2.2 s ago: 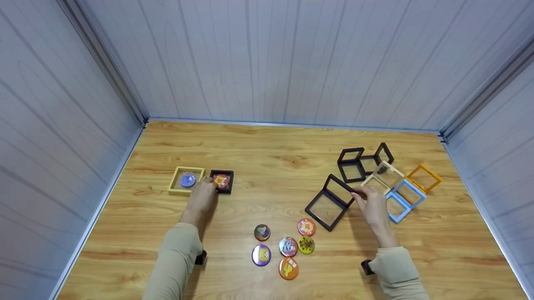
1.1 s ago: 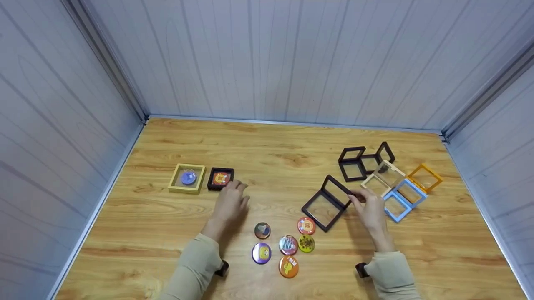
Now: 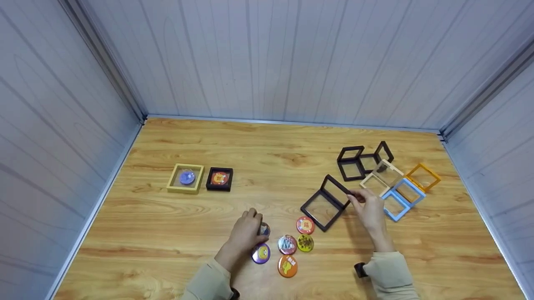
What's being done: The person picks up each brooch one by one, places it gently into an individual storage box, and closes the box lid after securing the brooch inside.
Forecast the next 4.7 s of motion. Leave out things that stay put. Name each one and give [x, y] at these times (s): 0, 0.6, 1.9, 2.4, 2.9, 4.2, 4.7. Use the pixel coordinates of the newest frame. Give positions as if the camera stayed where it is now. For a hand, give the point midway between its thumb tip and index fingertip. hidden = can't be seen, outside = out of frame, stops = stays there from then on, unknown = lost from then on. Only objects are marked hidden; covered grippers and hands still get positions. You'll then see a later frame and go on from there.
dark round brooch with sailboat design: [264, 230] [264, 231] [307, 215] [317, 211] [323, 209] stops
left hand: [262, 228] [262, 231] [305, 213] [316, 209] [321, 207] [311, 203] [300, 208]

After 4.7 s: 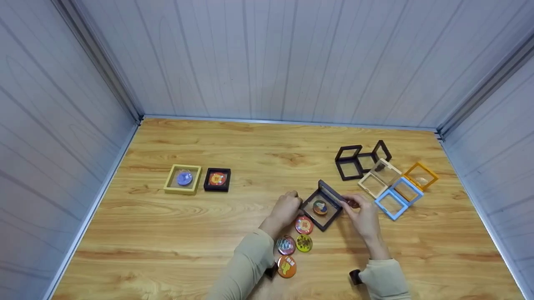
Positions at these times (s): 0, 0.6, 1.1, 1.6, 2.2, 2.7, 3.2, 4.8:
large black display box: [322, 206] [320, 208] [320, 207] [320, 207] [320, 207] [321, 208] [321, 209] [285, 194]
dark round brooch with sailboat design: [320, 208] [320, 208] [320, 208] [320, 208] [320, 208] [319, 208] [319, 208] [283, 193]
left hand: [299, 208] [299, 208] [297, 207] [298, 207] [299, 206] [305, 207] [309, 211] [278, 199]
right hand: [339, 198] [330, 207] [321, 218] [318, 223] [317, 224] [323, 215] [344, 189] [354, 150]

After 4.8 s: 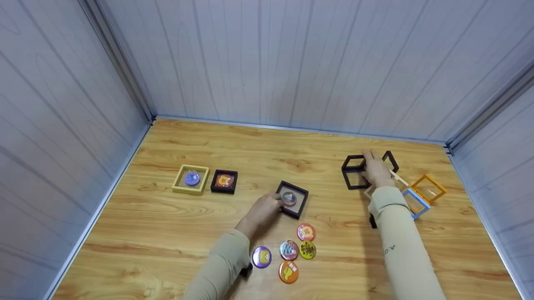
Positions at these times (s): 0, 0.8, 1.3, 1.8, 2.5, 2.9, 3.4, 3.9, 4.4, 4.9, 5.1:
large black display box: [290, 199] [271, 191] [263, 188] [261, 187] stops
dark round brooch with sailboat design: [289, 198] [269, 189] [262, 187] stops
small black display box: [355, 172] [353, 175] [345, 179] [341, 188] [336, 207] [335, 216] [334, 224] [333, 230] [333, 234] stops
left hand: [283, 204] [259, 195] [253, 193] [252, 194] [250, 193] [252, 194] [262, 211] [266, 244] [266, 259] stops
right hand: [361, 159] [358, 160] [352, 167] [350, 176] [346, 194] [345, 204] [344, 213] [343, 220] [344, 224] stops

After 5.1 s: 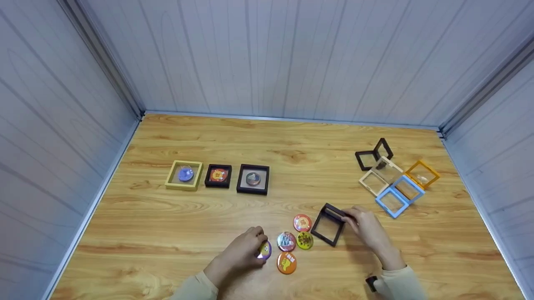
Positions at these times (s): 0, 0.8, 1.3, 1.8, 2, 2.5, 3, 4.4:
purple and yellow round brooch: [263, 249] [297, 234] [315, 232] [324, 228] stops
left hand: [263, 250] [297, 232] [315, 229] [325, 226] [327, 226] [329, 225] [329, 226] [310, 232]

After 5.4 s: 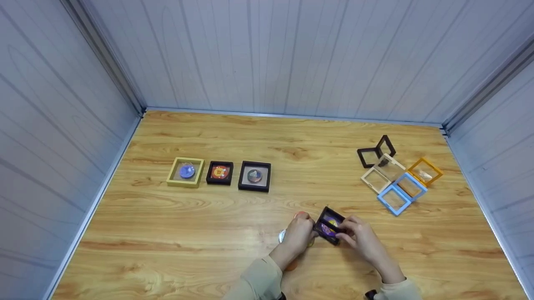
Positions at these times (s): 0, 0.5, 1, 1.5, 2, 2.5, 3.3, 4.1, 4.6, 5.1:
small black display box: [330, 226] [330, 225] [330, 226] [331, 226] [332, 226] [333, 226] [327, 207] [312, 188] [298, 182] [290, 181]
purple and yellow round brooch: [330, 227] [330, 227] [330, 227] [331, 226] [332, 227] [333, 227] [328, 207] [313, 189] [299, 181] [290, 180]
blue display box: [402, 194] [402, 194] [402, 194] [402, 194] [402, 194] [402, 194] [401, 195] [385, 207] [367, 210] [352, 211]
left hand: [312, 230] [312, 230] [312, 229] [321, 228] [324, 231] [323, 231] [321, 213] [307, 194] [292, 187] [283, 186]
right hand: [334, 231] [330, 238] [330, 239] [348, 222] [381, 196] [418, 182] [418, 189] [402, 201] [382, 204] [367, 205]

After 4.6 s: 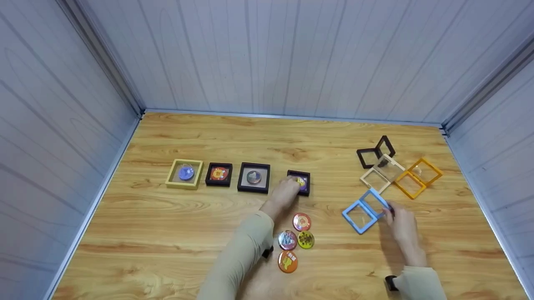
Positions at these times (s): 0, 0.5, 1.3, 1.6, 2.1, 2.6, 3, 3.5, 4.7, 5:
small black display box: [298, 183] [289, 182] [284, 182] stops
purple and yellow round brooch: [299, 182] [290, 181] [285, 181] stops
blue display box: [366, 211] [352, 212] [340, 215] stops
coral red round brooch: [302, 222] [302, 222] [302, 222] [302, 222] [302, 222] [302, 222] [303, 222] [303, 220] [330, 218] [333, 218]
left hand: [292, 189] [282, 187] [276, 186] [279, 185] [294, 198] [300, 219] [301, 220] [300, 219] [327, 216] [330, 217]
right hand: [382, 205] [367, 206] [353, 208] stops

